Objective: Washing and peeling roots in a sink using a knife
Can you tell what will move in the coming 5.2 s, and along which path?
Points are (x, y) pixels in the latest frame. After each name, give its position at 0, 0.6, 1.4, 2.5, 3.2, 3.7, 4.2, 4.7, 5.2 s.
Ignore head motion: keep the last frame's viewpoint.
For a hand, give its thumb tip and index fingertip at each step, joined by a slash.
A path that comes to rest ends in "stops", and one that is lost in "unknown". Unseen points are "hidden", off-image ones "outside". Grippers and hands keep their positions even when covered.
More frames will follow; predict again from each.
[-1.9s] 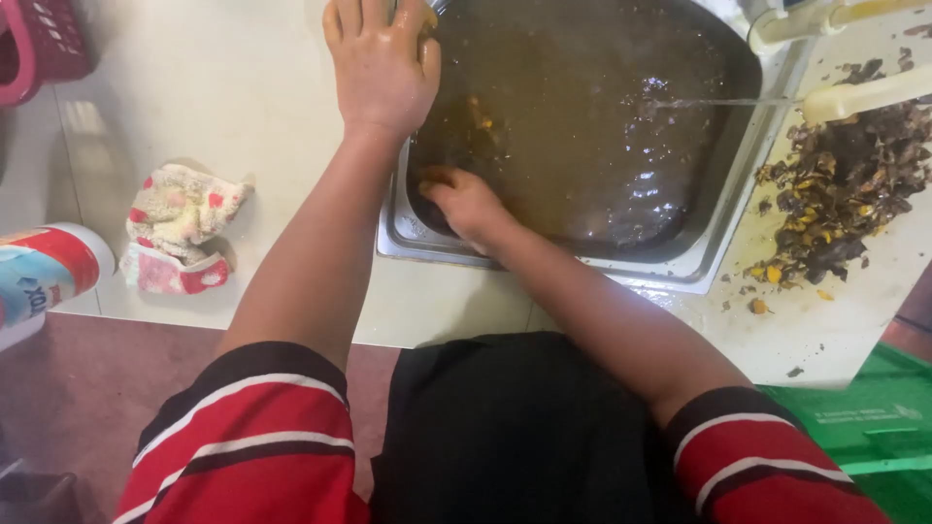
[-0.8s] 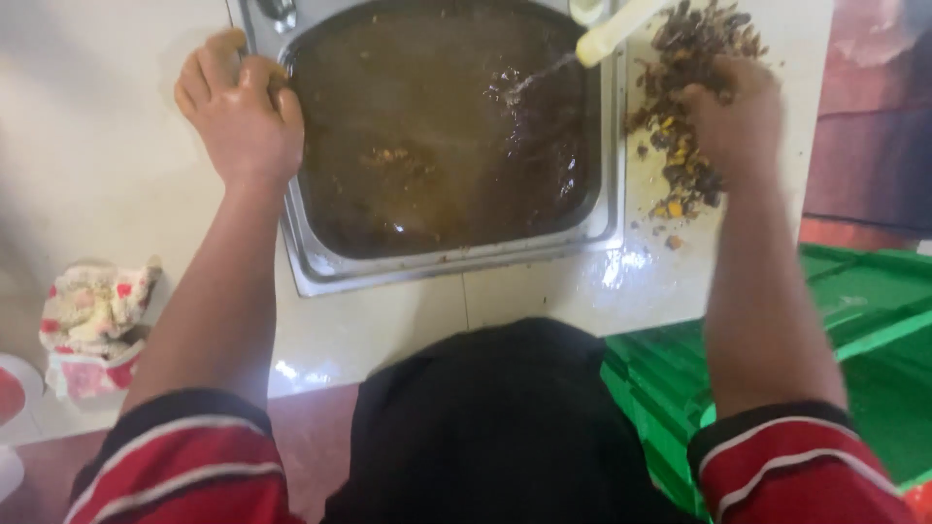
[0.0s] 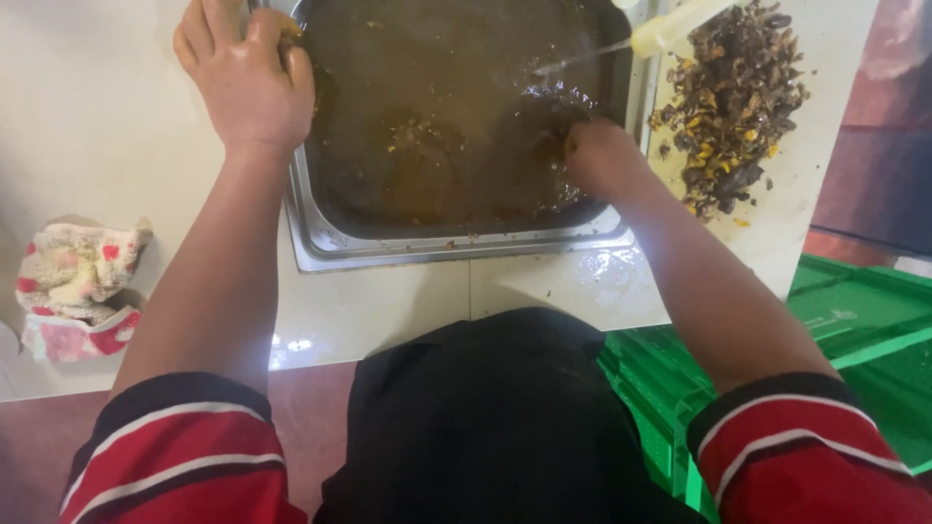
right hand: (579, 151)/(576, 171) (519, 199)/(519, 202) (367, 224)/(368, 231) (690, 100)/(707, 85) (482, 158)/(483, 143) (774, 56)/(788, 32) (413, 151)/(409, 111) (446, 135)/(440, 116) (719, 61)/(754, 46)

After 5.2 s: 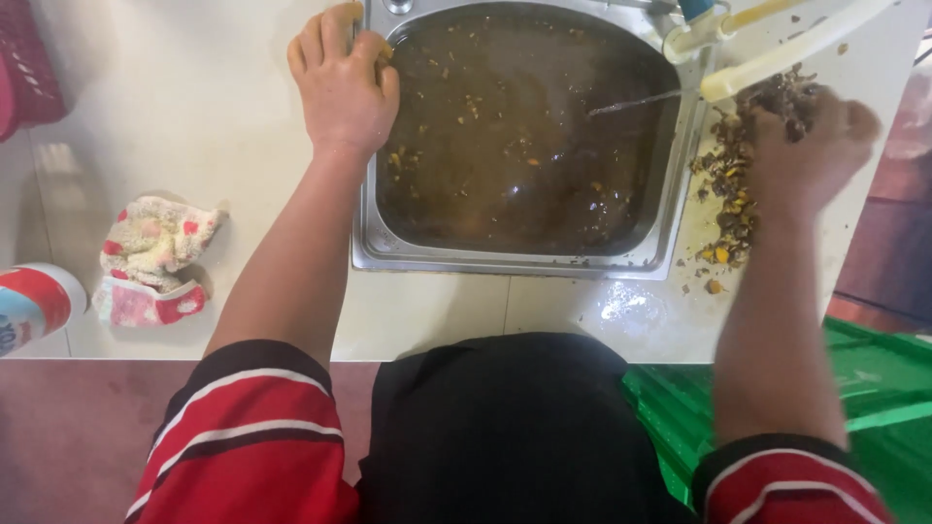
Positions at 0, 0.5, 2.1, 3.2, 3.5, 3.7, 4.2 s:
dark round clump of root scraps: hidden hidden hidden (567, 195) (585, 204) (681, 169) (852, 94)
right hand: (762, 118)/(796, 108) (425, 63)/(434, 40) (565, 147)/(551, 144) (571, 207)/(549, 170) (591, 208)/(575, 181) (683, 171)/(668, 161) (846, 133)/(869, 97)

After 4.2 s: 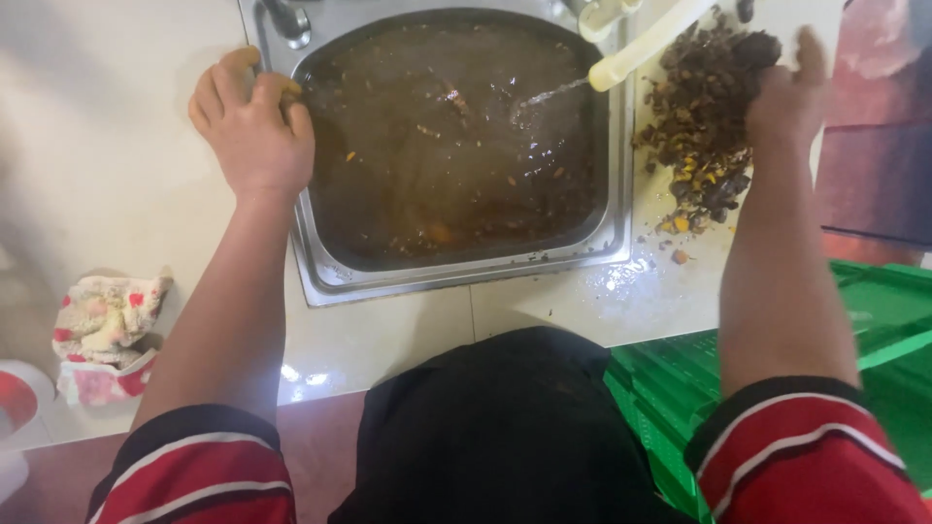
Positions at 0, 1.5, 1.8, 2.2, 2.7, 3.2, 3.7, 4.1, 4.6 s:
pile of brown and yellow peelings: (703, 119) (741, 102) (743, 104) (732, 121) stops
right hand: (778, 74)/(795, 32) (679, 32)/(666, 26) (627, 69)/(636, 37) (531, 95)/(530, 86) (537, 204)/(538, 208) (462, 235)/(458, 233) (378, 256)/(380, 258) (480, 242)/(477, 243) (623, 134)/(630, 113)

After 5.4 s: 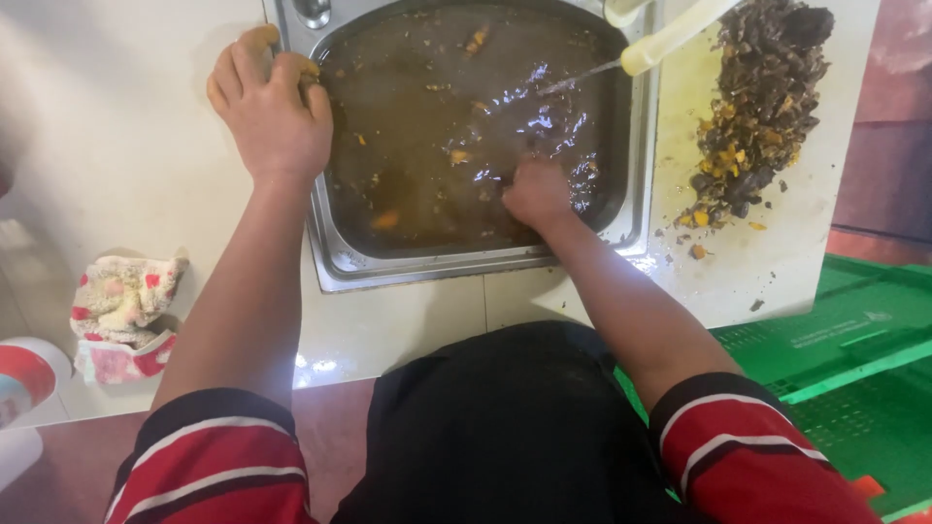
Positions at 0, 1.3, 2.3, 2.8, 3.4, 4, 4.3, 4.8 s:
small knife with dark handle: hidden (612, 163) (657, 188) (678, 177) (673, 175) (673, 174) (674, 175) (654, 209)
bunch of wet turmeric roots: hidden hidden (475, 190) (528, 180) (510, 193) hidden hidden hidden
left hand: (305, 91)/(309, 82) (403, 111)/(406, 82) (492, 85)/(485, 97) (546, 121)/(543, 123) (519, 171)/(505, 162) (484, 234)/(485, 215) (497, 222)/(486, 217) (534, 202)/(531, 199)
right hand: (518, 191)/(526, 170) (609, 194)/(628, 154) (667, 221)/(661, 205) (682, 209)/(675, 196) (675, 204)/(669, 195) (675, 201)/(670, 194) (677, 203)/(672, 195) (632, 229)/(637, 219)

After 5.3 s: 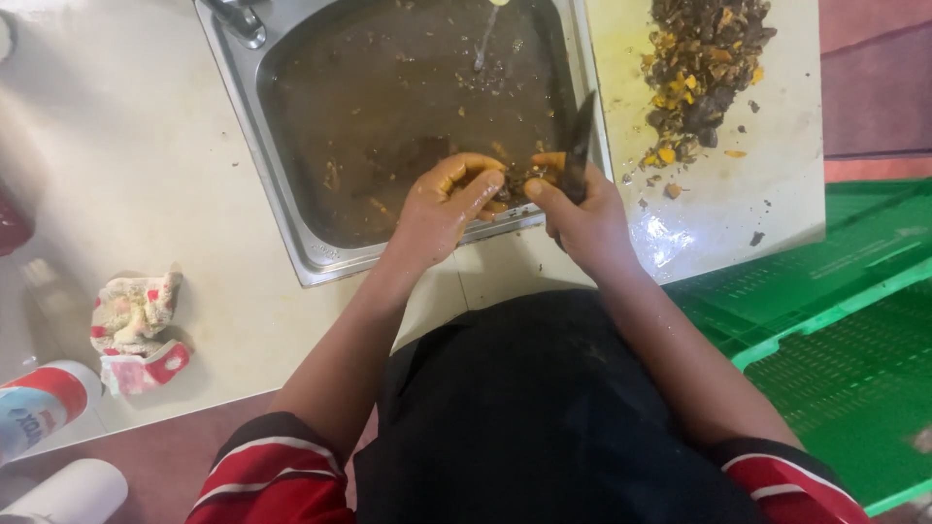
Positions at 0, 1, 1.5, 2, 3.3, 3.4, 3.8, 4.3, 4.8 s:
small knife with dark handle: (577, 157) (548, 175) (550, 160) (490, 208) (499, 218) (500, 211) (504, 209) (589, 231) (554, 224)
knobbly turmeric root: (513, 185) (507, 184) (475, 185) (491, 182) (493, 200) (493, 195) (498, 194) (509, 189) (500, 187)
left hand: (499, 178)/(498, 167) (487, 171)/(489, 170) (458, 156)/(480, 158) (478, 139)/(500, 162) (471, 144)/(498, 179) (471, 143)/(497, 177) (477, 145)/(500, 175) (500, 132)/(519, 169) (490, 133)/(499, 169)
right hand: (530, 188)/(539, 168) (506, 191)/(516, 202) (540, 176)/(549, 151) (501, 219)/(502, 169) (509, 229)/(497, 196) (514, 224)/(502, 190) (517, 222)/(507, 188) (592, 183)/(575, 166) (630, 172)/(666, 118)

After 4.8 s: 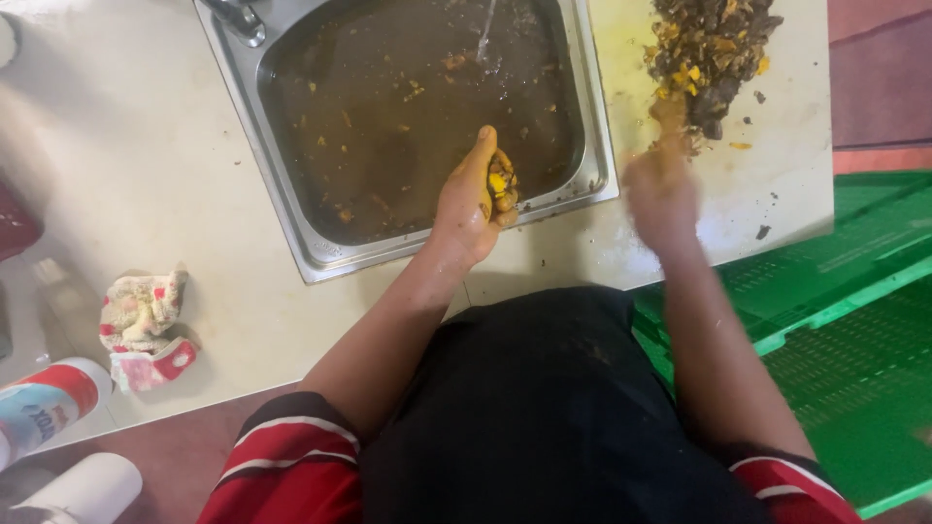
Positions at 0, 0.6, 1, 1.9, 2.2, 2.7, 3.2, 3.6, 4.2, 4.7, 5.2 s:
small knife with dark handle: (554, 218) (514, 210) (514, 212) (524, 222) (525, 219) (528, 227) (524, 236) (523, 237) (554, 210) (607, 195) (530, 210)
knobbly turmeric root: (499, 182) (503, 186) (498, 206) (509, 221) (519, 213) (519, 228) (520, 229) (521, 238) (516, 223) (511, 201) (524, 195)
left hand: (489, 128)/(498, 164) (499, 136)/(509, 172) (512, 155)/(515, 187) (524, 166)/(522, 198) (523, 156)/(527, 187) (535, 173)/(533, 205) (535, 175)/(535, 202) (539, 188)/(533, 220) (545, 175)/(528, 216) (512, 139)/(520, 192) (526, 145)/(529, 183)
right hand: (632, 165)/(668, 110) (518, 228)/(513, 182) (530, 231)/(518, 195) (536, 238)/(527, 207) (535, 239)/(529, 202) (537, 245)/(534, 218) (531, 253)/(533, 221) (531, 251)/(533, 230) (560, 227)/(556, 201) (608, 193)/(618, 155) (536, 230)/(536, 192)

